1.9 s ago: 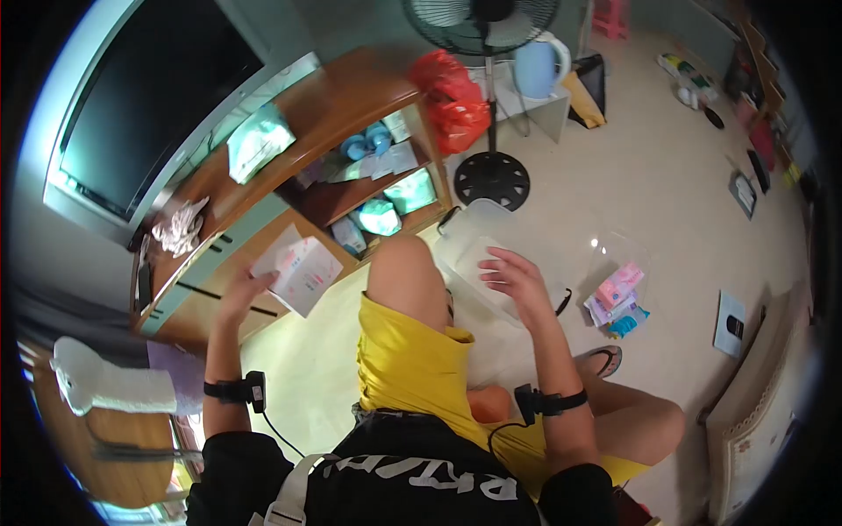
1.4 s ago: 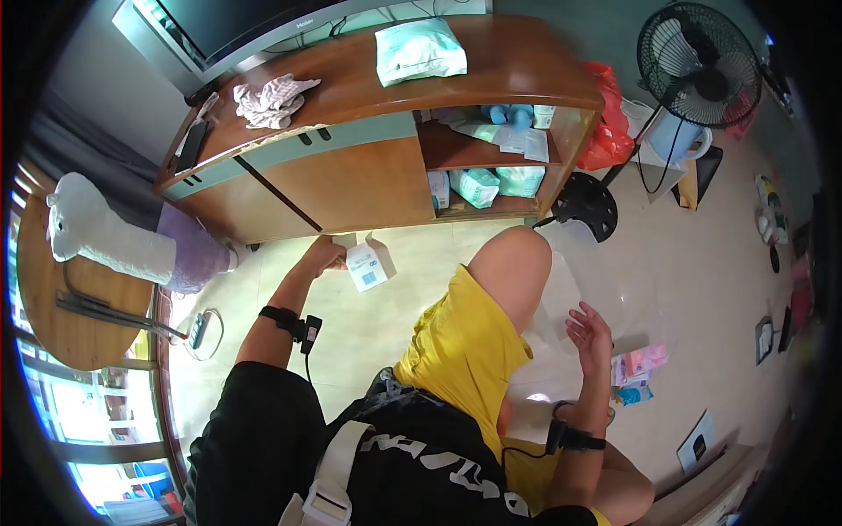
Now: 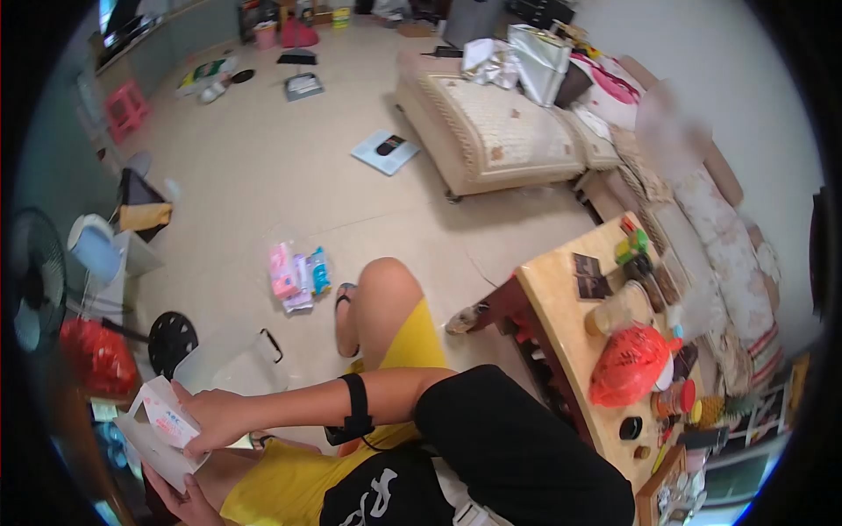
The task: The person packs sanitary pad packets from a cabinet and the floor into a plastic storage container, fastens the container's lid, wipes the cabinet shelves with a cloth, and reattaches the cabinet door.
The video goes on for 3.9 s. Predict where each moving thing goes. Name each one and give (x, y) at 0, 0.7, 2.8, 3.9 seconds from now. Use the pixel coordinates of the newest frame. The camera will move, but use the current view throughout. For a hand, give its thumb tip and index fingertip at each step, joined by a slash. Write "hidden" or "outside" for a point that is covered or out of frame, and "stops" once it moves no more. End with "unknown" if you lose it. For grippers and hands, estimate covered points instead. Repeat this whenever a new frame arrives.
white and pink carton: (162, 427) (433, 210) (370, 261) (370, 261)
left hand: (176, 469)/(140, 452) outside/(205, 516) (226, 470)/(208, 463) (183, 460)/(169, 466)
right hand: (192, 452)/(177, 376) (443, 222)/(436, 218) (230, 333)/(221, 324) (243, 317)/(237, 307)

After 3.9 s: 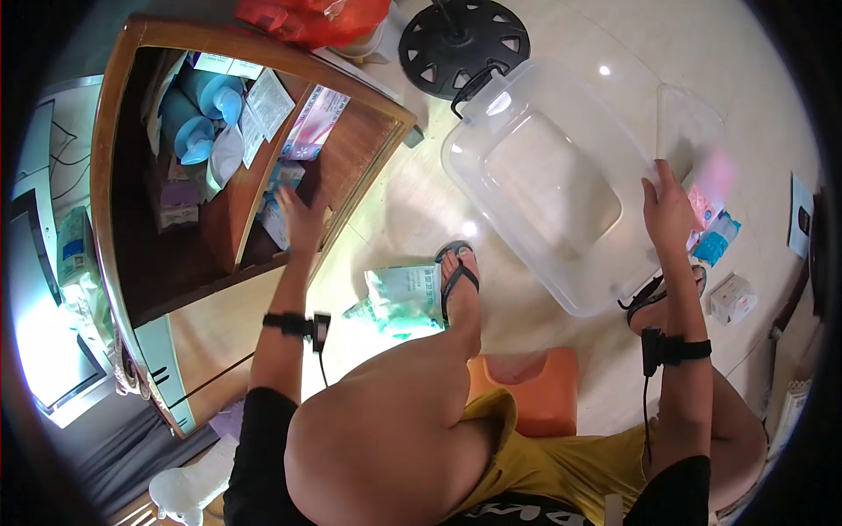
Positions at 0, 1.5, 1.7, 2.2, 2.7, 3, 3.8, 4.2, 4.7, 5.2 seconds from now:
purple and pink pad packet: (316, 122) (329, 163) (414, 195) (529, 180) (534, 160) hidden hidden hidden hidden hidden
purple and pink pad packet: hidden hidden (327, 157) (319, 156) (431, 185) (535, 164) (510, 185) (506, 178) (506, 178) hidden
purple and pink pad packet: hidden (330, 108) (330, 108) (330, 108) (330, 108) (330, 108) (301, 122) (386, 163) (549, 173) (539, 180)
left hand: (320, 187)/(287, 177) (319, 194)/(324, 185) (364, 235)/(382, 202) (321, 175)/(287, 153) (415, 245)/(387, 191) (367, 194)/(359, 167) (293, 114)/(259, 105) (337, 178)/(371, 165) (311, 135)/(273, 120) (311, 131)/(282, 111)
right hand: (649, 178)/(658, 160) (450, 234)/(454, 191) (413, 241)/(442, 195) (531, 175)/(532, 147) (494, 188)/(491, 165) (540, 173)/(531, 151) (520, 187)/(524, 166) (474, 181)/(475, 150) (555, 169)/(544, 151) (532, 171)/(539, 144)

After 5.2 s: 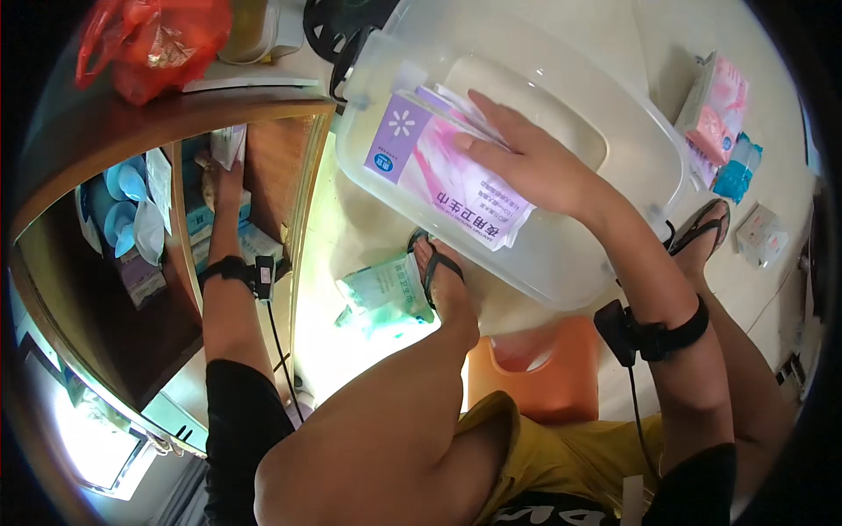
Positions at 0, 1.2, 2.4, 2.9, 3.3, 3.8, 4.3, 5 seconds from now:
green pad packet: (385, 293) (385, 293) (392, 292) (392, 277) (394, 283) (348, 323) (333, 295) (333, 295)
purple and pink pad packet: (450, 171) (443, 168) (431, 161) stops
purple and pink pad packet: (228, 145) (491, 81) (488, 97) (489, 88) stops
left hand: (241, 152)/(206, 145) (460, 246)/(476, 185) (387, 317)/(342, 294) (387, 304)/(356, 283) (396, 302)/(352, 288) (344, 385)/(355, 336) (152, 295)/(134, 287) (124, 242)/(113, 234)
right hand: (465, 139)/(476, 94) (537, 100)/(527, 69) (493, 107)/(512, 72) (458, 201)/(448, 131) (462, 196)/(447, 128) unknown

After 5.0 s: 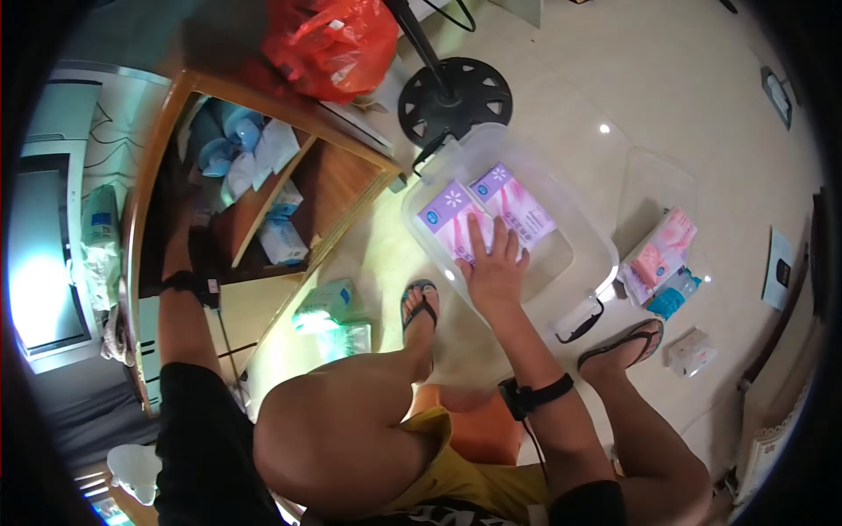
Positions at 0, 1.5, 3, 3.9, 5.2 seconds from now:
purple and pink pad packet: hidden (191, 213) (266, 255) (523, 224) (496, 180)
left hand: (200, 168)/(191, 155) (177, 255)/(186, 234) (185, 320)/(218, 285) (194, 309)/(215, 314) (239, 315)/(229, 308)
right hand: (463, 259)/(476, 213) (462, 260)/(472, 213) (257, 244)/(254, 237) (516, 227)/(524, 188) (489, 199)/(502, 159)

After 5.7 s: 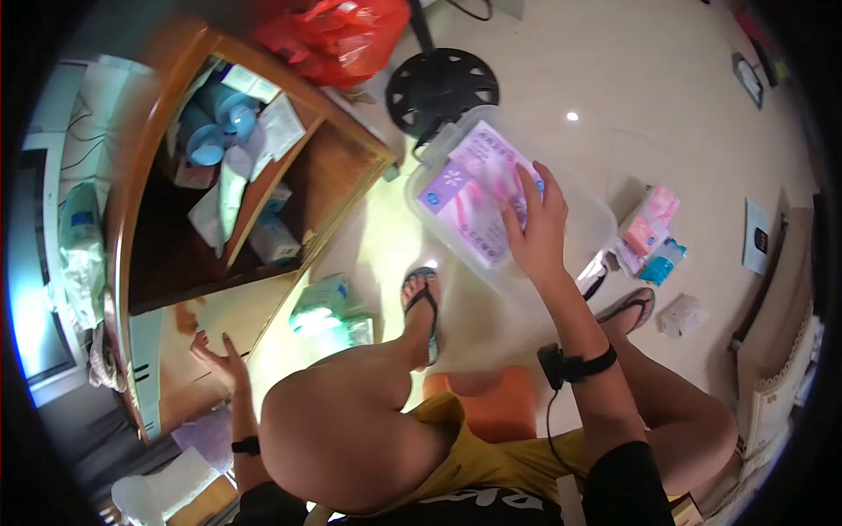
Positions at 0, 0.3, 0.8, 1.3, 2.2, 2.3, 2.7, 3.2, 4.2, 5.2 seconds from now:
small blue pad packet: hidden hidden hidden hidden hidden hidden hidden hidden (244, 175) (296, 188)
left hand: (222, 334)/(202, 328) (207, 334)/(164, 342) (184, 316)/(135, 341) (179, 338)/(136, 351) (481, 287)/(494, 299) (496, 306)/(499, 314) (344, 200)/(344, 185) (280, 176)/(242, 176) (269, 178)/(217, 199) (298, 190)/(260, 199)
right hand: (509, 202)/(523, 164) (460, 257)/(461, 213) (476, 253)/(477, 213) (478, 252)/(483, 212) (477, 270)/(492, 227) (477, 271)/(490, 228) (482, 270)/(506, 221) (482, 269)/(509, 217) stops

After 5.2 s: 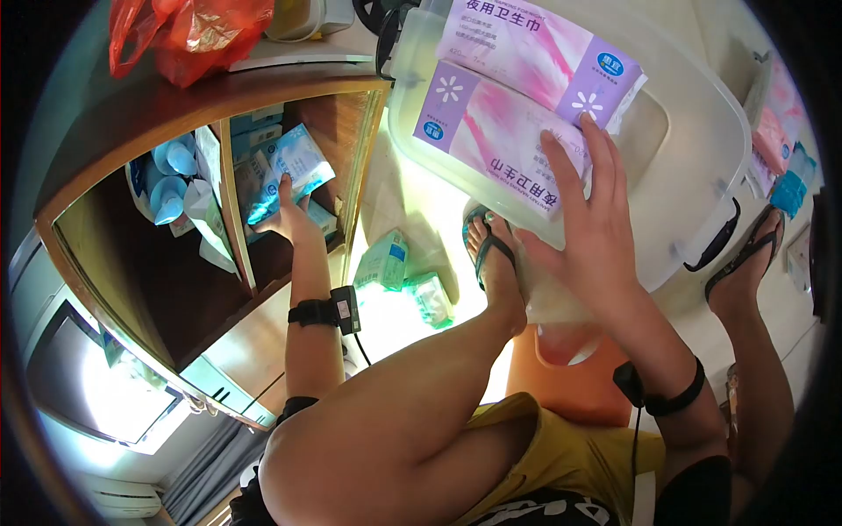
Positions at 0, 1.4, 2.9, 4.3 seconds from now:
purple and pink pad packet: (539, 55) (539, 55) (319, 188) (185, 306)
small blue pad packet: (289, 171) (263, 178) hidden hidden
left hand: (288, 175)/(260, 201) (253, 177)/(242, 198) (228, 235)/(271, 187) (202, 330)/(176, 316)
right hand: (537, 227)/(550, 136) (529, 224)/(551, 133) (498, 152)/(526, 113) (408, 344)/(386, 175)

